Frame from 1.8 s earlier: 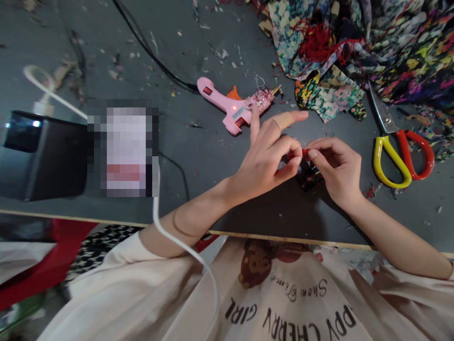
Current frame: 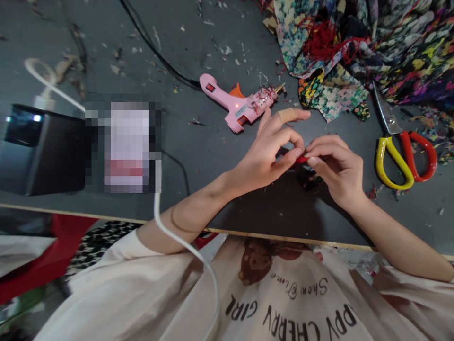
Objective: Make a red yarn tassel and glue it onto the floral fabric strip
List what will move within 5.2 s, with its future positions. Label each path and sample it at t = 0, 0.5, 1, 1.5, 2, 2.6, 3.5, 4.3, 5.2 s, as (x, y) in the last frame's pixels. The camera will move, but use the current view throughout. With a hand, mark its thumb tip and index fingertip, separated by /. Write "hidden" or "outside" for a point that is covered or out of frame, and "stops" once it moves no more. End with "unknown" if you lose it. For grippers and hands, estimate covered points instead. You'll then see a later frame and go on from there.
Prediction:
small red yarn tassel: (302, 160) (303, 161) (305, 162) (304, 154) (304, 150) (302, 152) (301, 152) (295, 138) (300, 147)
left hand: (300, 150)/(301, 152) (308, 151)/(302, 155) (312, 157)/(303, 159) (311, 161)/(307, 149) (304, 151)/(304, 152) (304, 154)/(301, 155) (309, 154)/(305, 155) (300, 139)/(298, 143) (306, 150)/(302, 153)
right hand: (306, 160)/(303, 161) (309, 160)/(306, 161) (313, 158)/(310, 158) (310, 151)/(309, 153) (309, 149)/(310, 150) (308, 150)/(310, 151) (311, 149)/(310, 151) (321, 148)/(320, 153) (317, 150)/(318, 147)

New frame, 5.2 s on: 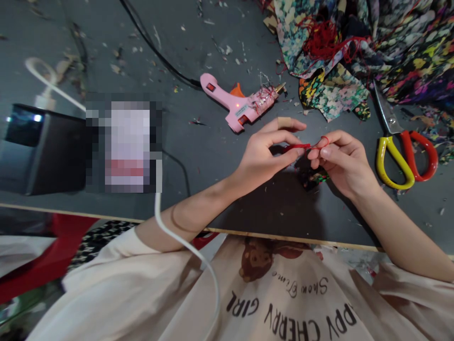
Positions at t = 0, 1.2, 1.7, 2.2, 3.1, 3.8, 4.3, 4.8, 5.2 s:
right hand: (318, 150)/(319, 147) (310, 157)/(310, 147) (310, 154)/(306, 152) (312, 153)/(306, 154) (321, 147)/(312, 145) (323, 150)/(315, 150) (317, 152)/(308, 154) (320, 152)/(315, 145) (320, 150)/(313, 153)

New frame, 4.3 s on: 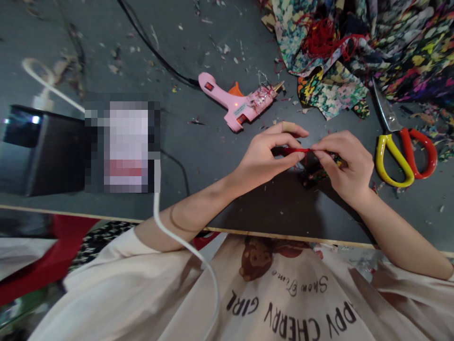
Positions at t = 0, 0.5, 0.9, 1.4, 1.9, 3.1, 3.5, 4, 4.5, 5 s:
right hand: (316, 151)/(307, 152) (319, 151)/(314, 144) (319, 149)/(312, 151) (314, 152)/(307, 156) (310, 155)/(306, 156) (326, 144)/(313, 146) (309, 155)/(304, 153) stops

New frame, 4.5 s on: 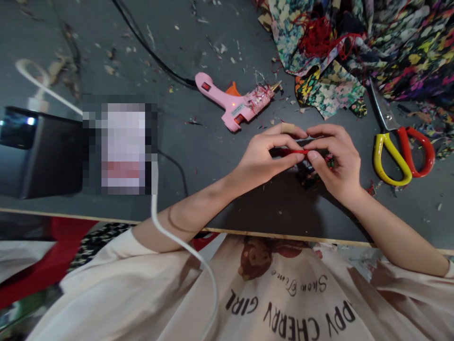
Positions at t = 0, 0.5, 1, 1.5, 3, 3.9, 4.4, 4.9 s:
small red yarn tassel: (299, 152) (297, 152) (299, 152) (295, 152) (304, 145) (309, 143) (305, 147) (303, 147)
right hand: (309, 153)/(304, 153) (308, 153)/(303, 154) (306, 153)/(301, 153) (307, 153)/(303, 155) (311, 148)/(309, 152) (319, 142)/(318, 147) (311, 150)/(311, 154) (309, 151)/(309, 155)

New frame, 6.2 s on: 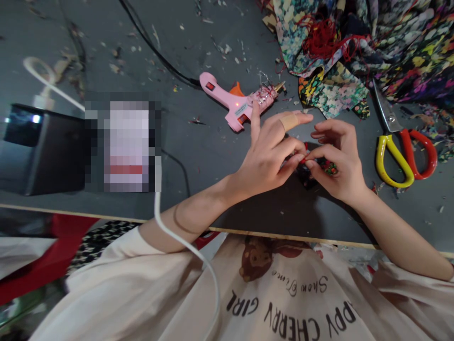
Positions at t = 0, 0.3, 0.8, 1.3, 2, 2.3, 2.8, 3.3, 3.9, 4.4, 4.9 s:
left hand: (301, 154)/(302, 158) (304, 154)/(301, 157) (303, 156)/(302, 158) (303, 156)/(302, 158) (313, 160)/(305, 163) (316, 164)/(307, 166) (309, 152)/(306, 153) (308, 157)/(303, 158) (302, 147)/(302, 148) stops
right hand: (305, 161)/(304, 164) (308, 163)/(305, 162) (311, 162)/(306, 161) (311, 163)/(306, 162) (311, 161)/(308, 162) (312, 162)/(307, 164) (311, 156)/(309, 159) (310, 149)/(309, 155) (316, 147)/(305, 150) (318, 144)/(316, 151) (333, 134)/(316, 147)

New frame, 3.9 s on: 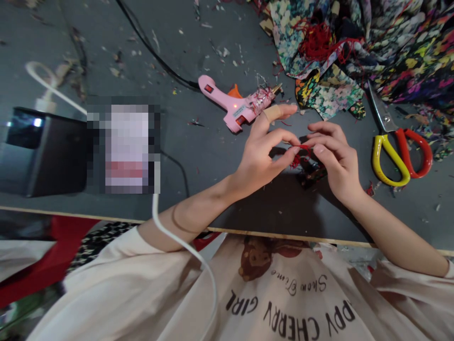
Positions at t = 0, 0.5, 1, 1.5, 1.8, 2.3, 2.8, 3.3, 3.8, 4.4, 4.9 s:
left hand: (299, 147)/(299, 148) (297, 146)/(297, 149) (297, 148)/(298, 150) (296, 146)/(297, 149) (298, 149)/(297, 150) (302, 154)/(299, 152) (303, 155)/(299, 154) (305, 157)/(300, 156) (304, 157)/(301, 157) (305, 156)/(300, 157) (304, 160)/(300, 159)
right hand: (312, 147)/(302, 150) (314, 144)/(312, 151) (329, 134)/(313, 147) (313, 150)/(309, 132) (304, 155)/(299, 151) (305, 158)/(305, 158) (305, 161)/(308, 159) (303, 162)/(307, 165) stops

